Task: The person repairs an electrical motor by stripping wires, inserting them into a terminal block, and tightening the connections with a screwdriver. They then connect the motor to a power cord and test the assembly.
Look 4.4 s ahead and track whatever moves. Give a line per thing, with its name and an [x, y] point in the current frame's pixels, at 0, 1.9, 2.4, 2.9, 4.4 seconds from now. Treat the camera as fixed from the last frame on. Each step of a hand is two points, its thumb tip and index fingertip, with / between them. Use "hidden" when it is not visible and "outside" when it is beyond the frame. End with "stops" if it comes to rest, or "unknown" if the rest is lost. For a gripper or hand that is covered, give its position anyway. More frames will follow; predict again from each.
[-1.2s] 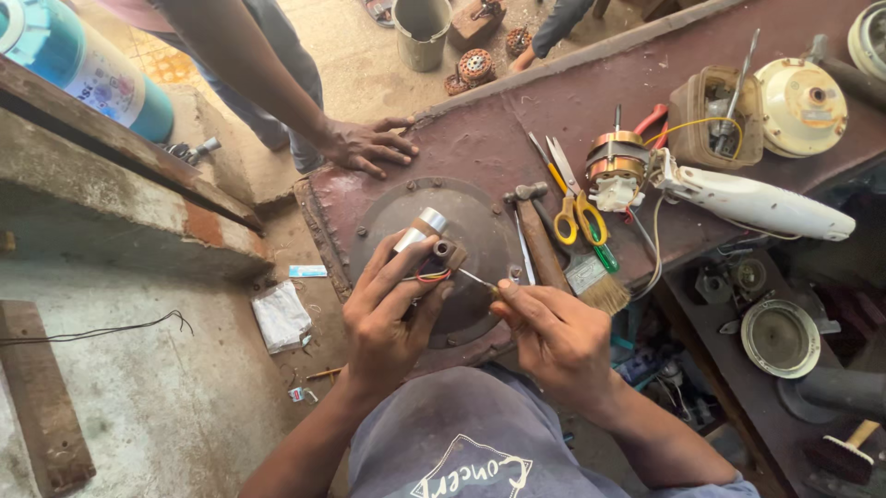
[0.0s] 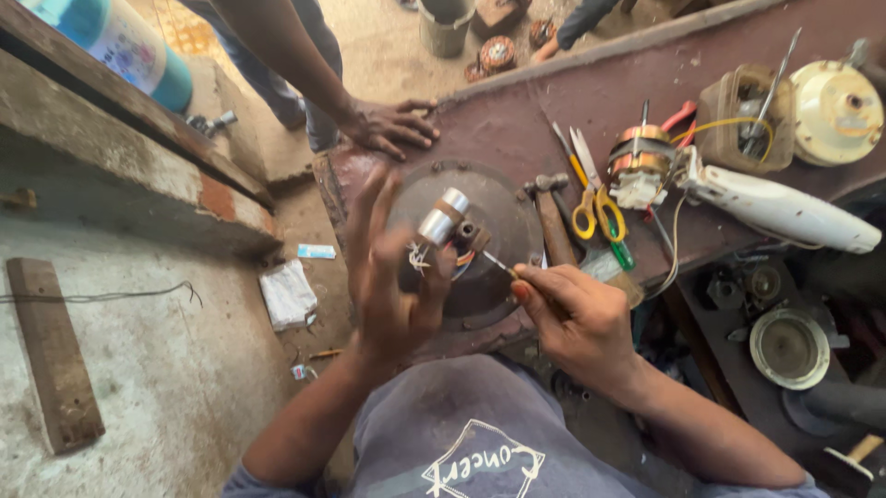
round brown fan motor with capacitor: [457, 242] [453, 217] [426, 237] stops
yellow-handled screwdriver: [518, 275] [511, 241] hidden hidden hidden
thin black power cord: [104, 296] [104, 296] [104, 296] hidden [228, 340]
left hand: [442, 242]/[421, 220] [462, 189]/[477, 180] unknown
right hand: [518, 292]/[522, 270] [523, 245]/[510, 250] [566, 264]/[568, 258] [484, 344]/[487, 333] [343, 345]/[337, 335]

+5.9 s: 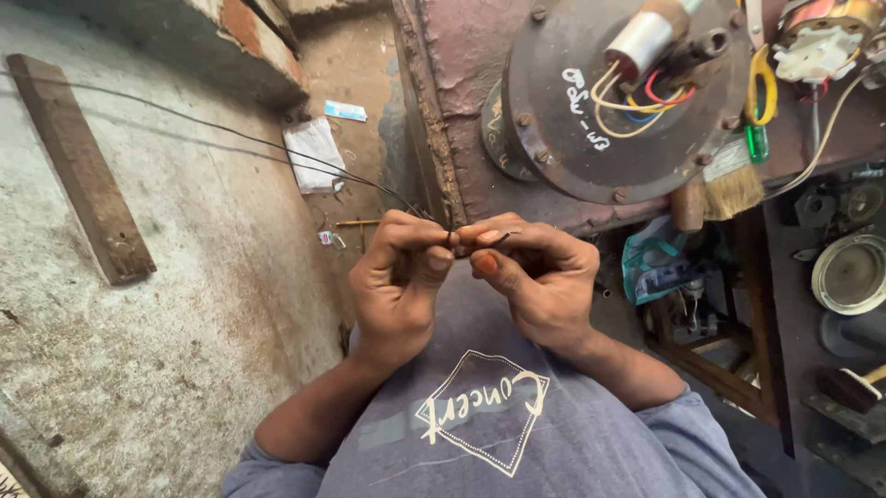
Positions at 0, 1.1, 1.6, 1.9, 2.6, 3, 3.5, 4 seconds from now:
round brown fan motor with capacitor: [630, 86] [610, 89] [589, 89] [502, 115] [430, 268] [442, 256] [441, 254] [435, 251]
thin black power cord: [318, 166] [692, 214] [644, 257] [255, 255] hidden [398, 113] hidden hidden
left hand: [445, 254]/[441, 244] [721, 67]/[624, 10] [682, 34]/outside [518, 63]/[490, 51] [464, 299]/[410, 233] [484, 292]/[430, 225] [485, 280]/[435, 211] [467, 258]/[426, 207]
right hand: [488, 264]/[488, 243] [775, 242]/[760, 219] [749, 220]/[745, 199] [736, 212]/[737, 196] [556, 269]/[495, 260] [517, 282]/[472, 260] [531, 269]/[487, 250] [527, 257]/[488, 247]

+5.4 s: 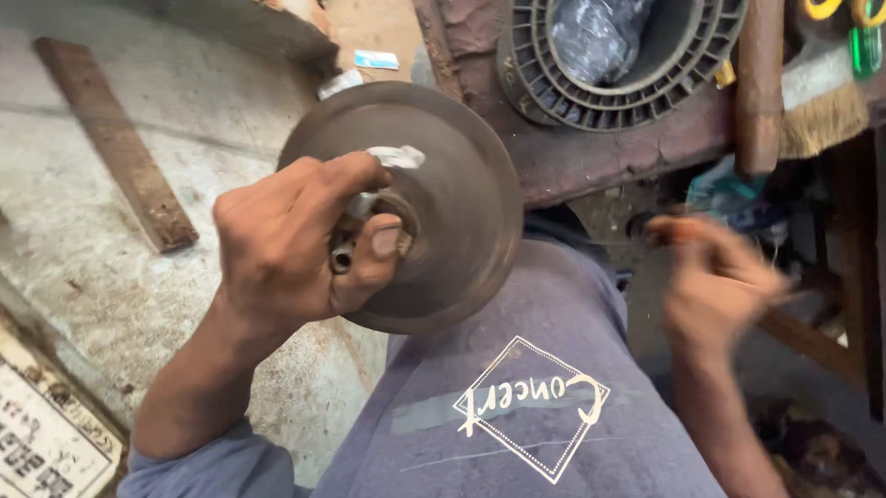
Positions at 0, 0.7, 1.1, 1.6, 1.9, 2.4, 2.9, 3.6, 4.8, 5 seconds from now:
round brown fan motor with capacitor: [401, 208] [436, 224] [510, 139] outside [559, 7] [513, 49] [493, 65] [507, 47] [516, 44] [508, 45]
yellow-handled screwdriver: [724, 72] [724, 72] [724, 72] [649, 23] [643, 46] [685, 115] [642, 106] [651, 85] [654, 113] [654, 124]
thin black power cord: [595, 242] hidden hidden [205, 4] stops
left hand: [393, 215]/[377, 173] [443, 210]/[426, 175] [525, 52]/[505, 43] outside [602, 12]/outside [506, 129]/outside [494, 145]/[420, 38] [506, 127]/[455, 2] [420, 222]/[437, 153] [415, 217]/[463, 171]
right hand: [679, 224]/[671, 227] [492, 143]/[422, 158] [615, 145]/[553, 148] [643, 57]/[648, 43] [638, 72]/[654, 59] [641, 166]/[661, 113] [588, 189]/[599, 137] [589, 171]/[608, 118] [597, 199]/[627, 155] [591, 201]/[613, 156]

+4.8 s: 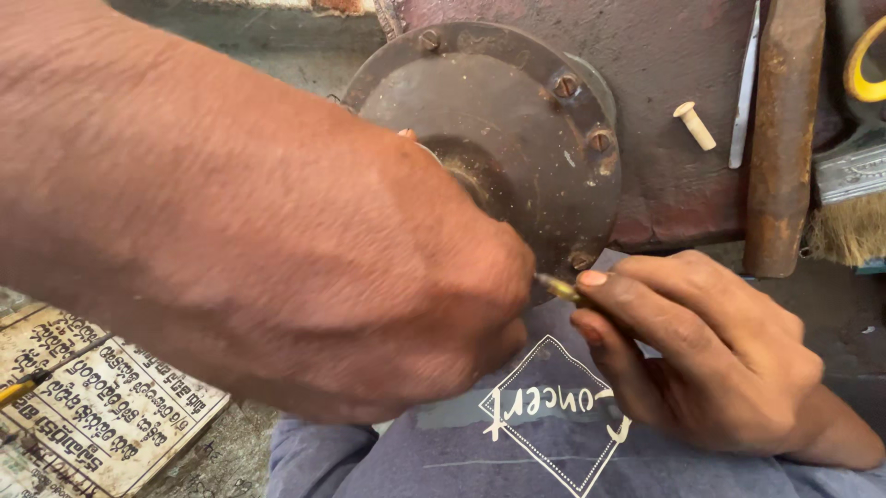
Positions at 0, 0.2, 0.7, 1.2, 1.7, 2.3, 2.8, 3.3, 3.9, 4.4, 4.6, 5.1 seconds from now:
round brown fan motor with capacitor: [482, 152] [484, 142] [480, 163] [475, 164] [476, 162] [484, 161] [475, 170] [466, 175] stops
yellow-handled screwdriver: [565, 289] [567, 298] [557, 290] [539, 291] [553, 295] [553, 291] [562, 310] [558, 267] [505, 262] [506, 291] [538, 286] [529, 311]
left hand: [369, 342]/[394, 271] [385, 317]/[430, 276] [492, 242]/[396, 155] [491, 237]/[392, 146] [491, 238]/[394, 143] [493, 235]/[405, 148] [495, 236]/[402, 148] [494, 234]/[400, 151] [491, 261]/[428, 160] [495, 248]/[429, 157] [496, 246]/[431, 151] [493, 251]/[427, 149]
right hand: [575, 307]/[597, 275] [570, 306]/[585, 271] [559, 302]/[584, 265] [544, 297]/[564, 272] [555, 298]/[579, 257] [557, 298]/[580, 261] [564, 313]/[584, 265] [574, 284]/[578, 250] [505, 208]/[493, 199] [462, 259]/[508, 199] [517, 190]/[546, 170] [498, 216]/[496, 202]

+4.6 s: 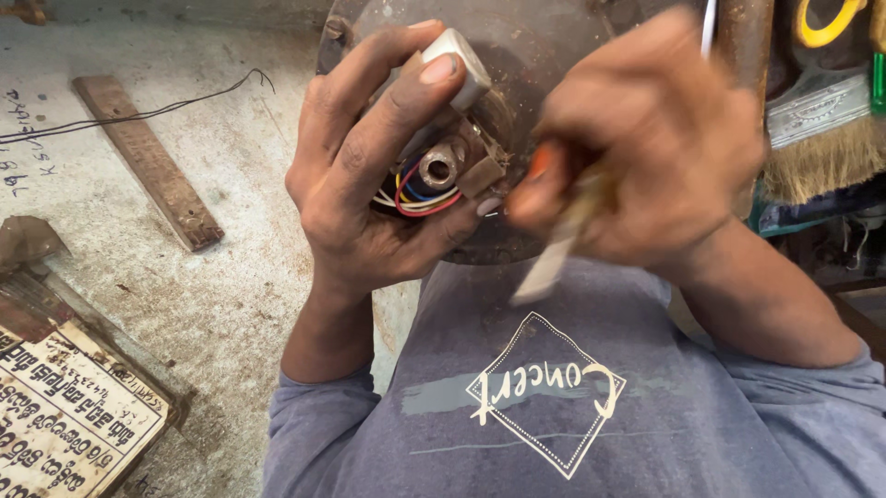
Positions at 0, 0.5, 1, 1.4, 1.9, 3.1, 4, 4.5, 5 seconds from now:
yellow-handled screwdriver: [584, 208] [586, 225] [601, 229] [614, 233] [567, 227] [549, 217] [567, 221] [556, 173] [548, 161]
left hand: [509, 187]/[443, 66] [505, 194]/[436, 65] [505, 184]/[426, 60] [510, 184]/[435, 56] [505, 194]/[438, 74] [507, 183]/[405, 72] [507, 173]/[397, 66] [500, 182]/[416, 66] [499, 195]/[424, 86]
right hand: [535, 118]/[566, 93] [517, 146]/[520, 126] [548, 97]/[573, 63] [508, 165]/[529, 131] [490, 167]/[516, 132] [554, 245]/[562, 200] [561, 260]/[596, 204] [517, 151]/[549, 123] [489, 157]/[526, 122]

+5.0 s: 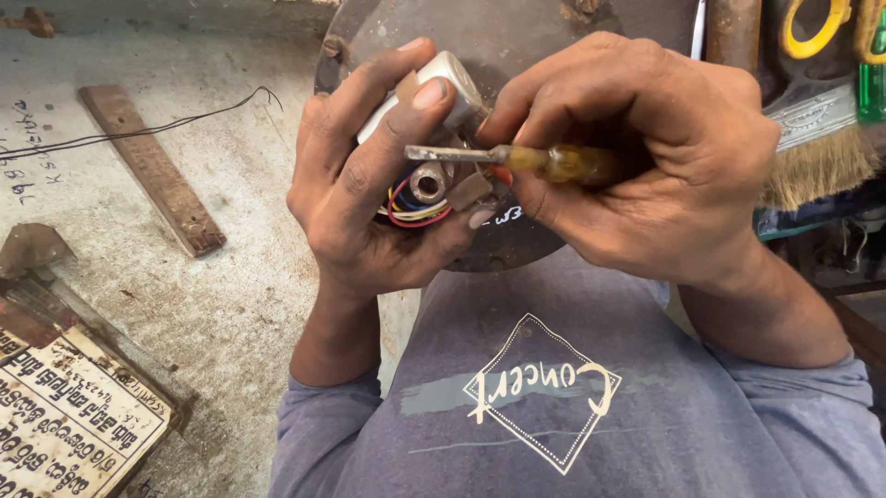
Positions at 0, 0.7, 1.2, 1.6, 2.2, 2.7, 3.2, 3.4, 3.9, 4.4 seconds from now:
round brown fan motor with capacitor: [475, 118] [483, 113] [480, 117] [476, 114] [474, 115] [478, 106] [478, 108] [476, 108] [476, 105] [466, 95]
yellow-handled screwdriver: [551, 162] [646, 126] [557, 202] [538, 212] [673, 117] [858, 41] [785, 62] [621, 216] [554, 210] [546, 209]
left hand: [501, 197]/[430, 90] [500, 202]/[422, 101] [461, 227]/[412, 189] [462, 214]/[422, 176] [463, 209]/[436, 181] [449, 194]/[427, 174] [446, 204]/[420, 182] [453, 205]/[398, 161] [495, 188]/[415, 111] [494, 178]/[404, 103]
right hand: [493, 158]/[531, 124] [580, 133]/[645, 91] [509, 178]/[564, 152] [489, 179]/[535, 158] [532, 129]/[576, 106] [767, 20]/[786, 39] [735, 79]/[768, 19] [615, 230]/[628, 178] [559, 237]/[576, 200] [554, 240]/[565, 194]

